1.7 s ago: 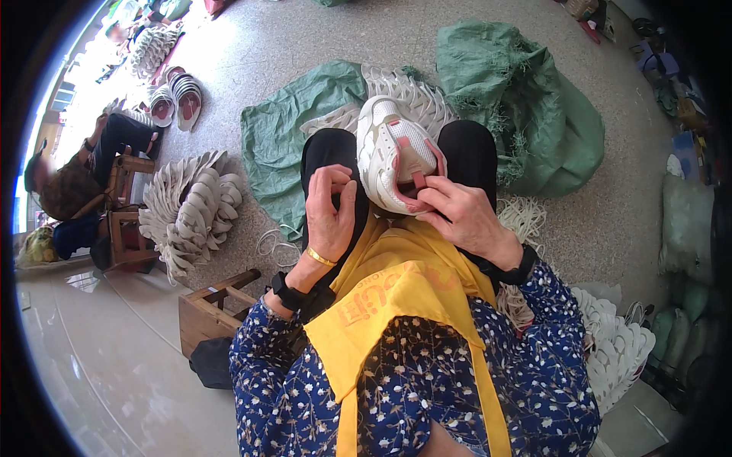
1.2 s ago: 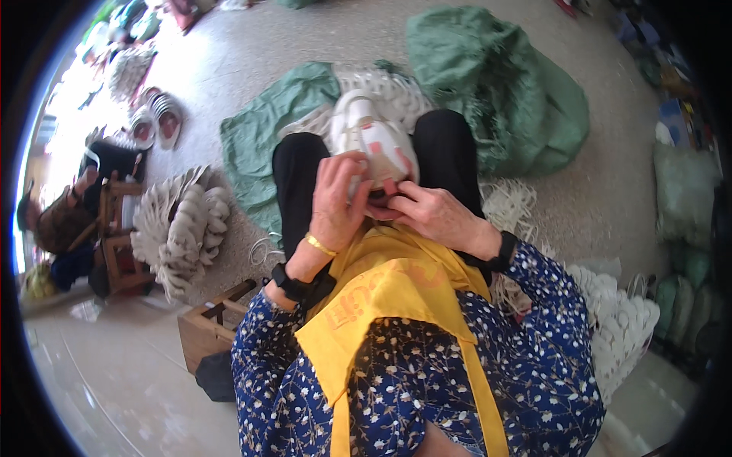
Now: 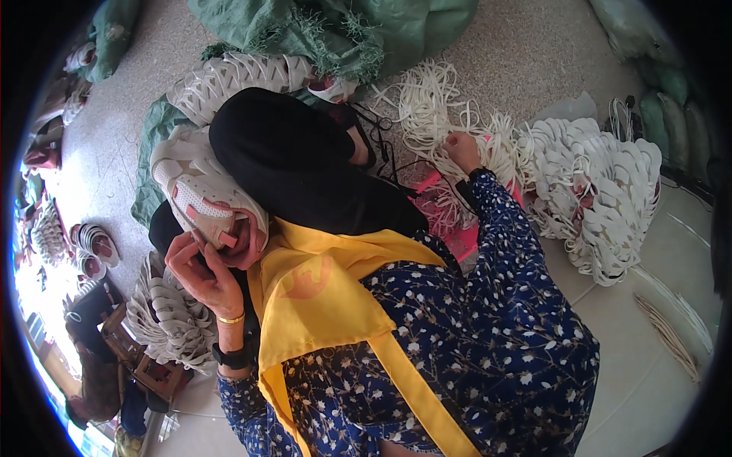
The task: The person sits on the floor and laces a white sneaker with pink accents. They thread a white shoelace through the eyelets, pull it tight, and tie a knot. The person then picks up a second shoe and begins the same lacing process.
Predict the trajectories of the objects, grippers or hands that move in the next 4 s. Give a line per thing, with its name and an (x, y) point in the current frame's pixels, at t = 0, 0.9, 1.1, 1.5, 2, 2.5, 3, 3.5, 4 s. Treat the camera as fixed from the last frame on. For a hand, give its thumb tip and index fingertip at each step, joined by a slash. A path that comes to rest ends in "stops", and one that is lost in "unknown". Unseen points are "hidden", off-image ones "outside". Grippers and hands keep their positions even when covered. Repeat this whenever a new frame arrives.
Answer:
white flat shoelace: hidden (420, 173) (374, 182) (316, 153) (260, 189) (280, 155) (222, 248) (221, 226) (232, 231)
left hand: (205, 246)/(195, 244) (204, 239)/(196, 239) (210, 234)/(205, 232) (295, 223)/(295, 217) (194, 277)/(207, 277) (192, 265)/(204, 269) (223, 248)/(220, 251) (204, 238)/(191, 241) (210, 241)/(196, 240)
right hand: (446, 145)/(447, 140) (422, 176)/(425, 174) (377, 187)/(375, 180) (311, 240)/(307, 232) (354, 98)/(353, 101) (410, 48)/(413, 50) (232, 241)/(218, 235) (232, 207)/(225, 207) (247, 216)/(236, 217)

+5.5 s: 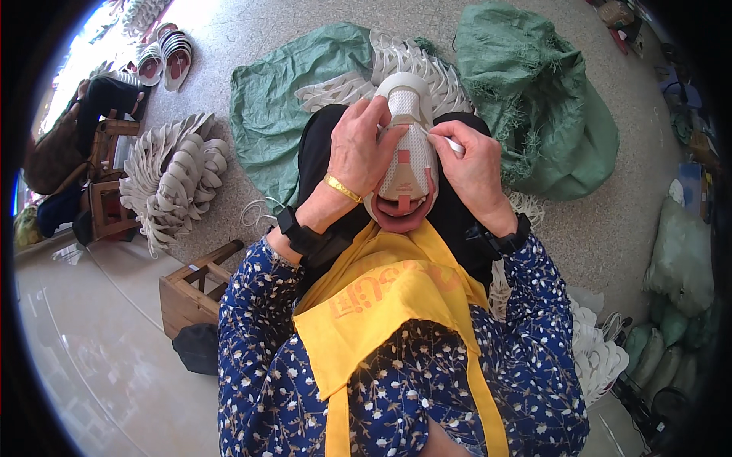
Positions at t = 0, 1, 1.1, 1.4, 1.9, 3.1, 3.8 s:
white flat shoelace: (448, 143) (417, 126) (417, 126) (413, 124) stops
right hand: (435, 135)/(439, 132) (426, 128)/(431, 125) (426, 128)/(430, 124) (428, 128)/(427, 121) stops

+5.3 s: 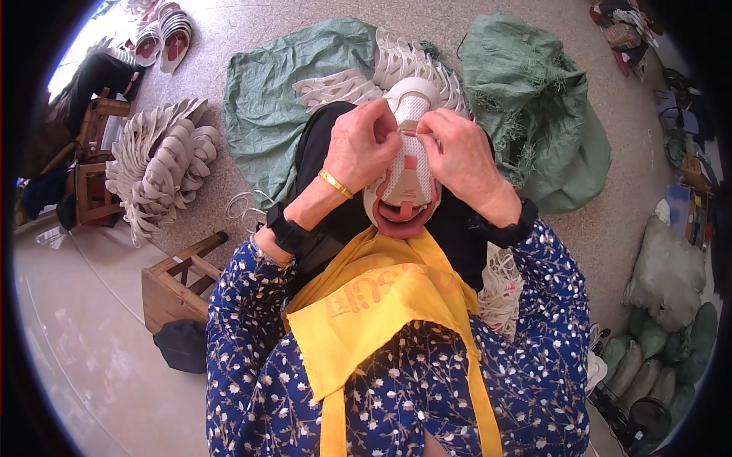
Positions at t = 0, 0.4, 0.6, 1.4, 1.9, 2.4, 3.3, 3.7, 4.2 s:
white flat shoelace: (409, 133) (409, 132) (404, 128) (402, 125) (393, 126) (415, 130) (388, 126) (400, 123) (402, 122)
left hand: (393, 133)/(386, 127) (393, 133)/(387, 127) (396, 131)/(391, 125) (382, 112)/(380, 109) (340, 134)/(332, 118) (365, 124)/(366, 118) (157, 167)/(156, 169) (127, 178)/(127, 182) (133, 186)/(133, 192)
right hand: (424, 132)/(428, 132) (418, 134)/(423, 127) (412, 133)/(417, 124) (420, 135)/(428, 125) (450, 142)/(444, 130) (455, 137)/(454, 127) (519, 155)/(515, 145) (560, 194)/(557, 184) (574, 213)/(570, 203)

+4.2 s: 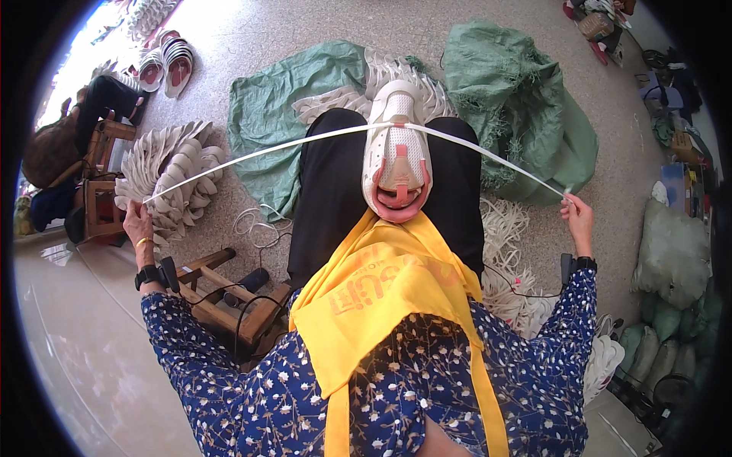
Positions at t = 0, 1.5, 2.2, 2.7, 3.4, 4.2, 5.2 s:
white flat shoelace: (391, 126) (397, 124) (399, 124) (397, 126) (397, 126) (398, 127) (349, 114)
left hand: (141, 201)/(140, 206) (187, 178)/(187, 183) (364, 133)/(359, 130) (367, 129)/(363, 128) (376, 121)/(372, 119) (377, 125)/(372, 123) (411, 134)/(405, 126)
right hand: (570, 201)/(565, 192) (570, 194)/(566, 189) (434, 122)/(429, 106) (425, 122)/(421, 111) (416, 125)/(418, 120) (414, 125)/(418, 120) (419, 139)/(425, 127)

